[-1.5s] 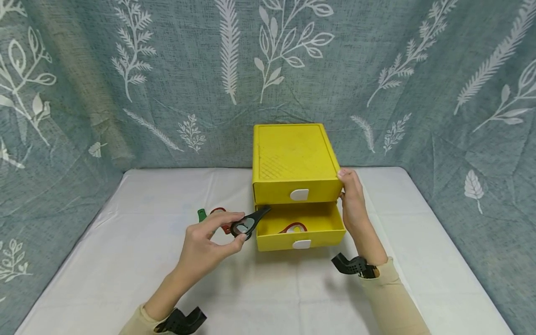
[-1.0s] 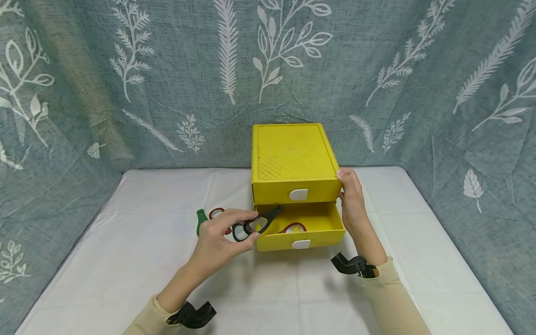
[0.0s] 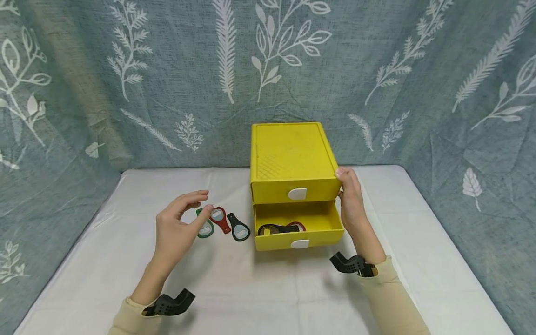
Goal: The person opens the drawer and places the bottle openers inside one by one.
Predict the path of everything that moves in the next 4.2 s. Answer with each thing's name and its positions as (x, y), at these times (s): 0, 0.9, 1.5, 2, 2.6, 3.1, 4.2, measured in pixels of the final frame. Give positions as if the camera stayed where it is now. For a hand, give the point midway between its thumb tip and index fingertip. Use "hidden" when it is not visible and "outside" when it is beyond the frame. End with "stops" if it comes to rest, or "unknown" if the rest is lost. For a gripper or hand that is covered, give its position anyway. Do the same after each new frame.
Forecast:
left hand: (202, 203) (197, 223) (198, 220) (193, 221) (194, 222) (195, 223) (192, 219)

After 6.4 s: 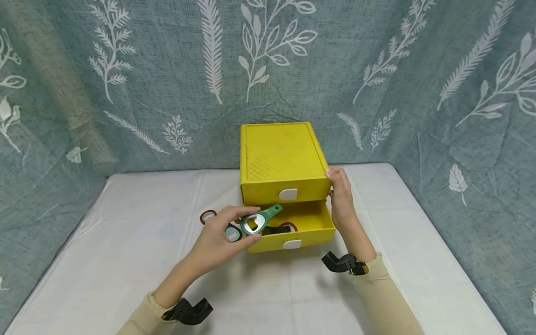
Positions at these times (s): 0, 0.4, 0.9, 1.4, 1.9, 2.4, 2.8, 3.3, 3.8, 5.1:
yellow drawer with white handle: (291, 233) (291, 233) (291, 233) (291, 233) (291, 233) (289, 232) (291, 232) (288, 232) (288, 232) (287, 219)
left hand: (249, 222) (255, 221) (254, 220) (259, 233) (279, 244) (277, 244) (278, 244) (274, 244) (273, 244) (272, 227)

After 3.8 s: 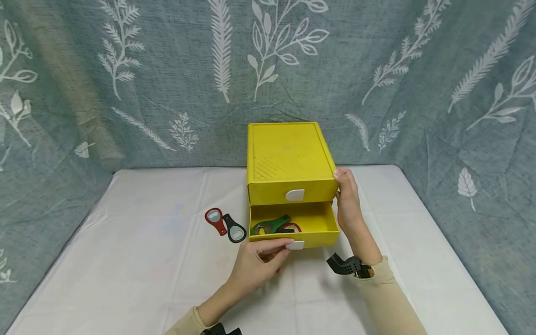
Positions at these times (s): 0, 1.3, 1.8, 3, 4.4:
yellow drawer with white handle: (294, 234) (293, 221) (292, 217) (291, 212) (291, 212)
left hand: (279, 245) (278, 229) (279, 220) (273, 231) (277, 237)

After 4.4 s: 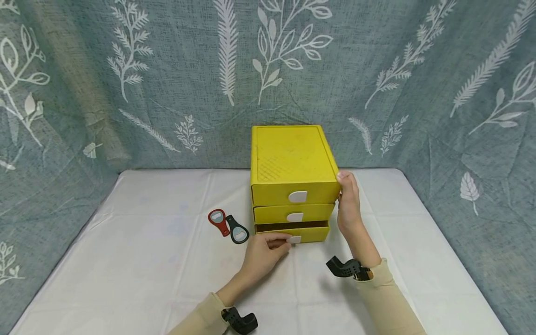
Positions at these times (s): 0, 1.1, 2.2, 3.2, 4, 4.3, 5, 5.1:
yellow drawer with white handle: (292, 233) (293, 237) (294, 240) (295, 247) stops
left hand: (280, 239) (281, 244) (281, 249) (282, 262) (249, 250) (211, 224) (219, 227) (219, 229)

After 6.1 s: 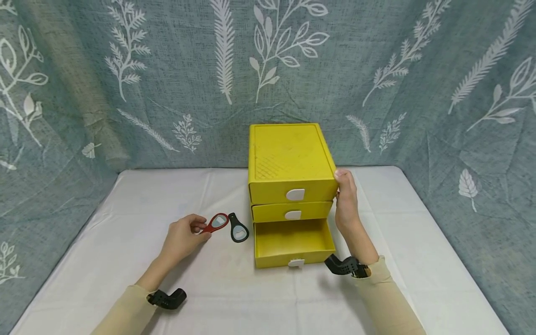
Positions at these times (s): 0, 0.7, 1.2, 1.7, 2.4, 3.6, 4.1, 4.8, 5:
red bottle opener: (215, 223) (217, 224) (224, 220) (253, 235) (279, 247) stops
black bottle opener: (238, 228) (238, 228) (238, 228) (238, 228) (238, 228) (239, 235) (234, 234) (235, 229) (252, 237)
left hand: (200, 225) (201, 230) (206, 227) (230, 238) (231, 226) (222, 222) (216, 237) (216, 236) (230, 242)

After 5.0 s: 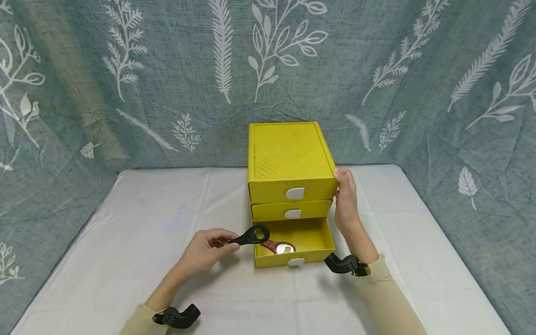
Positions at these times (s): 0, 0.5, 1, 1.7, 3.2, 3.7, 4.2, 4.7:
black bottle opener: (251, 236) (276, 239) (285, 232) (285, 232) (285, 232) (285, 232) (285, 232) hidden
yellow drawer with white handle: (294, 247) (294, 247) (294, 247) (294, 247) (293, 246) (290, 242) (290, 234) (290, 228)
left hand: (230, 241) (250, 227) (271, 241) (289, 261) (284, 258) (281, 251) (282, 239) (281, 230)

